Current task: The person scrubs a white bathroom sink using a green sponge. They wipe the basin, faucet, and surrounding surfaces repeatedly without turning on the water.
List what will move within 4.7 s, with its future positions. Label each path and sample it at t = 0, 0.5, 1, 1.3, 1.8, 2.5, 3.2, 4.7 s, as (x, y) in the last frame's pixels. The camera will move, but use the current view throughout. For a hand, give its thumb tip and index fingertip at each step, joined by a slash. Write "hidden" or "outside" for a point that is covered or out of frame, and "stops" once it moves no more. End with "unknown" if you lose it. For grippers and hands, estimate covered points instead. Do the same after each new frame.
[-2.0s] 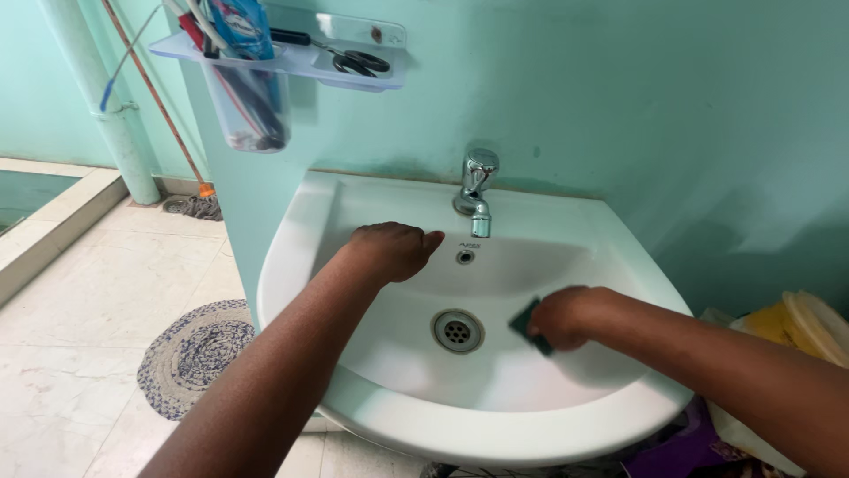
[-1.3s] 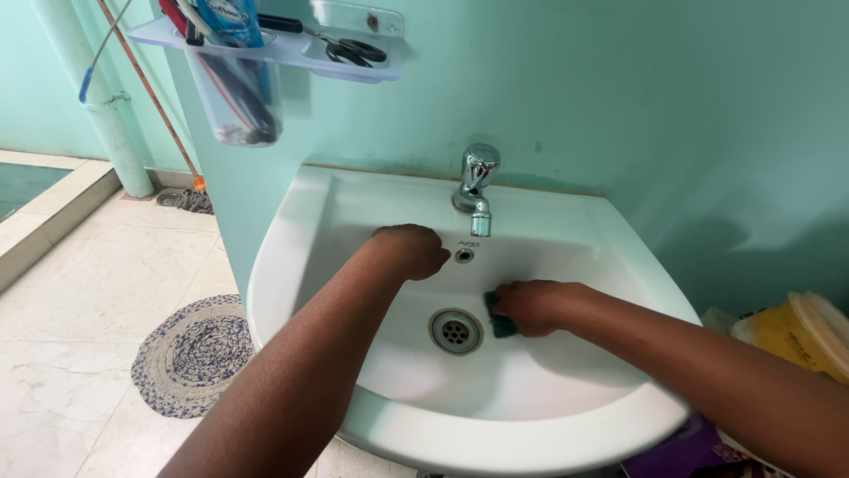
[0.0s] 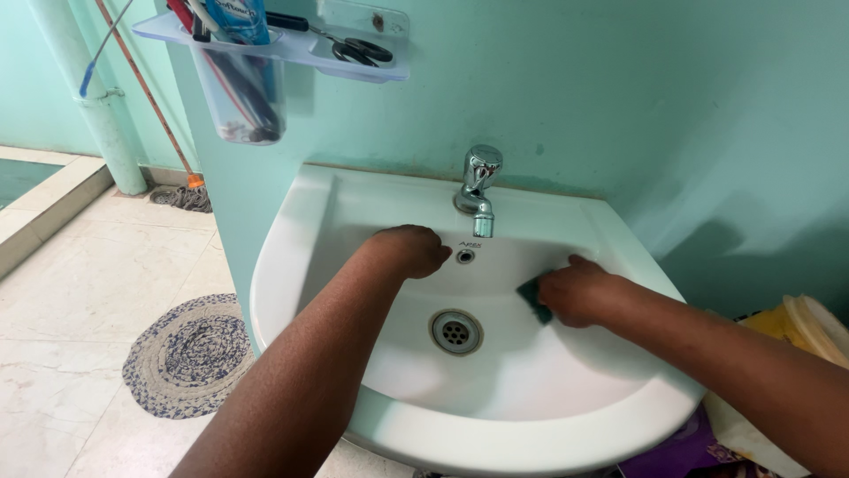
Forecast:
green sponge: (536, 299) (529, 362) (457, 335) (454, 336) (435, 325) (442, 303) (465, 270) (505, 301)
left hand: (446, 250)/(429, 258) (449, 252)/(431, 257) (450, 251)/(428, 260) (449, 251)/(429, 259) (449, 248)/(429, 258) (446, 247)/(429, 256) (444, 213)/(425, 233) (414, 246)/(403, 255)
right hand: (567, 306)/(560, 313) (547, 369)/(548, 367) (498, 340)/(445, 345) (490, 339)/(445, 338) (473, 341)/(434, 331) (480, 332)/(444, 313) (515, 311)/(481, 281) (523, 325)/(509, 315)

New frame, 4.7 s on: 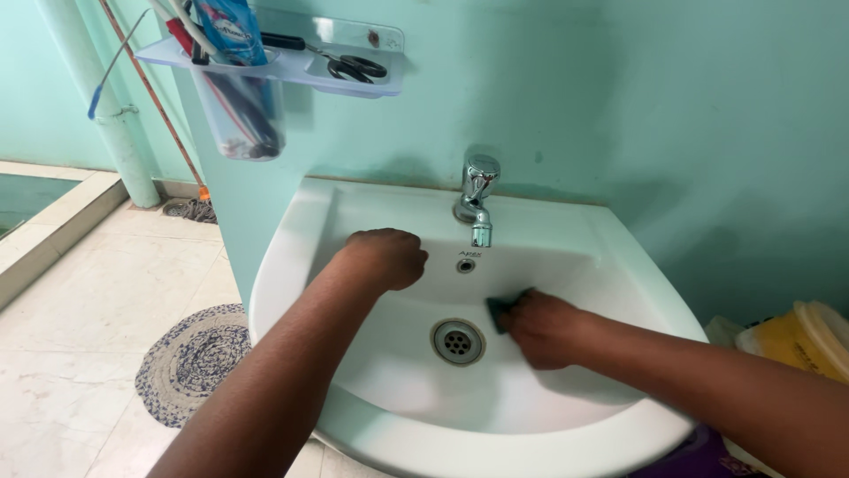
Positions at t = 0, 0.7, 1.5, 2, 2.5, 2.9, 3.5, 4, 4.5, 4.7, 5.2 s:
green sponge: (507, 311) (439, 261) (350, 197) (439, 215) (351, 190) (398, 199) (319, 189) (306, 183) hidden hidden hidden
left hand: (413, 258)/(403, 268) (425, 215)/(408, 229) (393, 188)/(380, 200) (387, 228)/(376, 219) (381, 201)/(359, 188) (374, 240)/(362, 227) (341, 265)/(323, 218) (340, 258)/(321, 218) (297, 224)/(298, 204) (298, 227)/(303, 220) (315, 256)/(318, 243)
right hand: (525, 336)/(512, 325) (389, 314)/(361, 290) (387, 265)/(376, 254) (440, 282)/(427, 217) (348, 264)/(336, 221) (403, 267)/(390, 204) (336, 223)/(318, 194) (321, 212)/(307, 195) (316, 272)/(291, 242) (314, 311)/(286, 282) (313, 323)/(289, 299)

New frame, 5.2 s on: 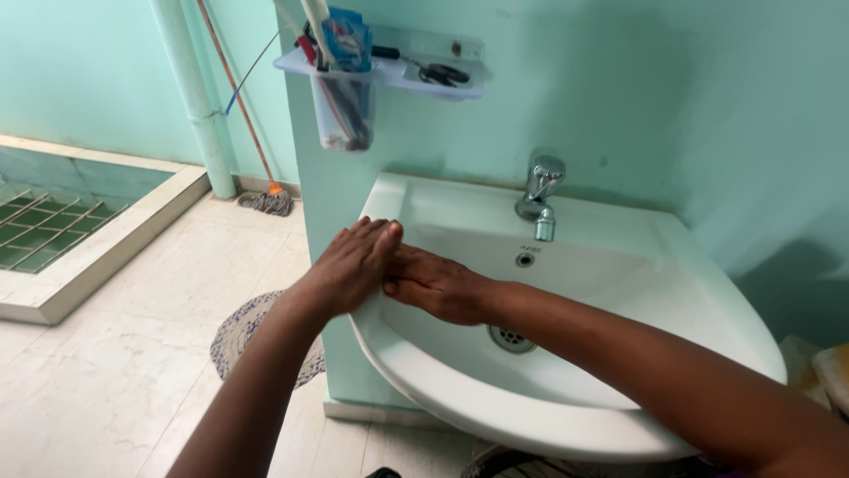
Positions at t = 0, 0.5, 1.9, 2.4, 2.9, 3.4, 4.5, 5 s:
green sponge: hidden (407, 349) (469, 381) (582, 407) (590, 409) (663, 408) (717, 398) (635, 406)
left hand: (392, 230)/(390, 223) (420, 271)/(418, 258) (471, 313)/(450, 291) (468, 313)/(450, 304) (526, 344)/(501, 336) (579, 375)/(540, 366) (542, 364)/(504, 368) (589, 374)/(546, 376)
right hand: (387, 288)/(366, 267) (429, 374)/(399, 360) (481, 451)/(469, 378) (516, 453)/(544, 385) (537, 459)/(568, 400) (614, 454)/(644, 403) (736, 450)/(695, 397) (609, 456)/(601, 410)

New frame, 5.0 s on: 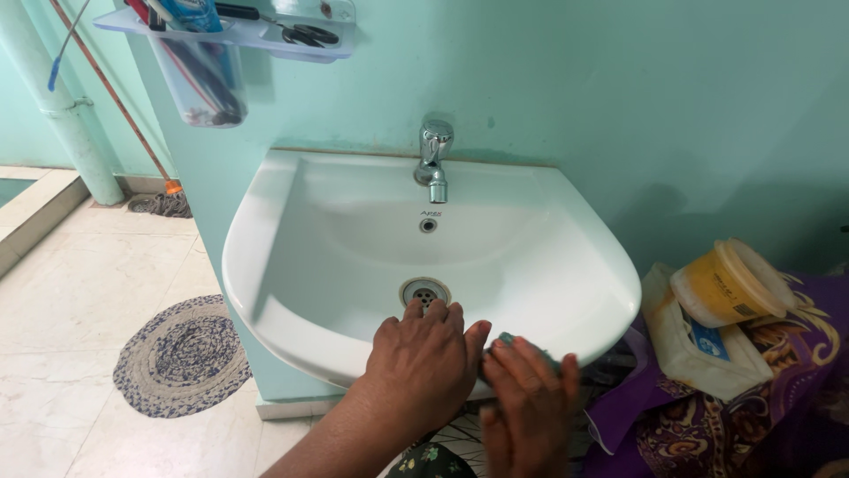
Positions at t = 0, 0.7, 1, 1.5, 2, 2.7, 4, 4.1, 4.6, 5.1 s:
green sponge: (520, 355) (608, 289) (607, 302) (582, 225) (590, 259) (529, 186) (461, 180) (474, 182) (466, 204) (487, 183)
left hand: (479, 333)/(445, 341) (467, 338)/(423, 366) (477, 341)/(440, 364) (479, 338)/(463, 339) (423, 281)/(418, 283) (385, 244)/(371, 200) (397, 252)/(379, 186) stops
right hand: (500, 405)/(493, 364) (645, 324)/(601, 297) (657, 339)/(598, 309) (641, 222)/(577, 231) (656, 249)/(589, 268) (500, 218)/(518, 181) (476, 237)/(453, 180) (491, 236)/(467, 181) (479, 258)/(461, 199) (500, 234)/(479, 180)

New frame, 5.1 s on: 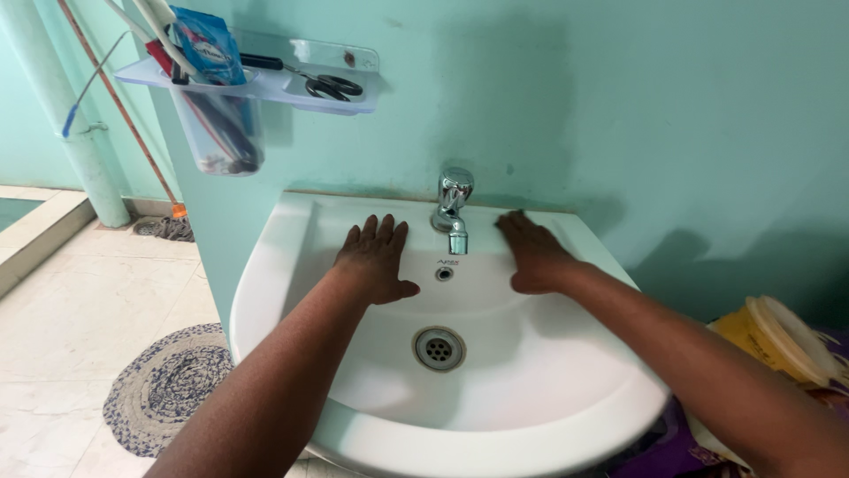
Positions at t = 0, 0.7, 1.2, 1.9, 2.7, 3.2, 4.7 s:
green sponge: (511, 223) (478, 220) (505, 227) (540, 230) (400, 224) (377, 227) (410, 223)
left hand: (414, 292)/(400, 222) (413, 295)/(399, 224) (412, 295)/(400, 224) (408, 291)/(398, 226) (380, 225)/(367, 223) (374, 194)/(351, 198) (389, 225)/(362, 227)
right hand: (525, 276)/(503, 219) (486, 271)/(464, 216) (518, 280)/(495, 222) (543, 283)/(530, 224) (402, 288)/(385, 224) (349, 272)/(339, 255) (419, 285)/(395, 223)

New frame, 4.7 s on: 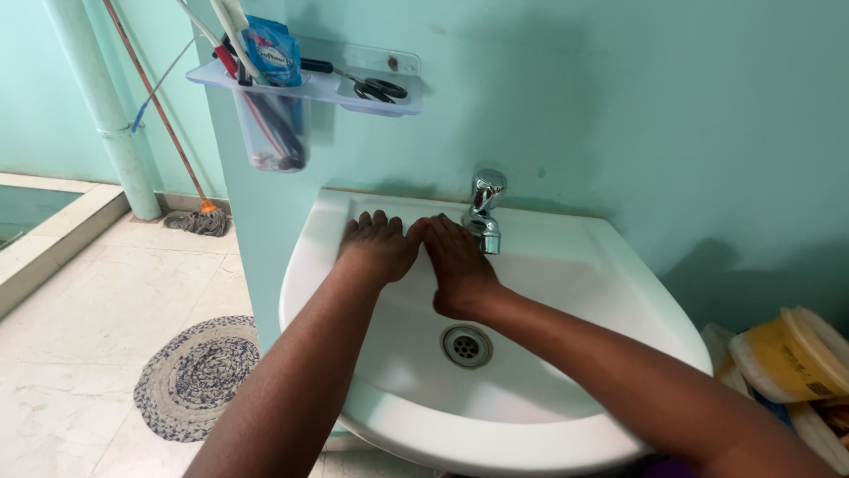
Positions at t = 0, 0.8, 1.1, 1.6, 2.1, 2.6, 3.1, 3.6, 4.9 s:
green sponge: (442, 223) (502, 221) (557, 234) (502, 222) (532, 224) (582, 226) (498, 258) (503, 222) (466, 213)
left hand: (422, 224)/(394, 226) (450, 256)/(424, 222) (451, 255)/(427, 221) (447, 253)/(423, 222) (446, 253)/(424, 221) (447, 254)/(423, 221) (446, 271)/(425, 222) (438, 278)/(425, 227) (449, 230)/(446, 219)
right hand: (448, 283)/(427, 223) (519, 274)/(492, 219) (564, 281)/(547, 228) (507, 249)/(499, 211) (537, 234)/(528, 220) (570, 235)/(578, 226) (508, 280)/(488, 240) (508, 221)/(502, 219) (508, 226)/(492, 204)

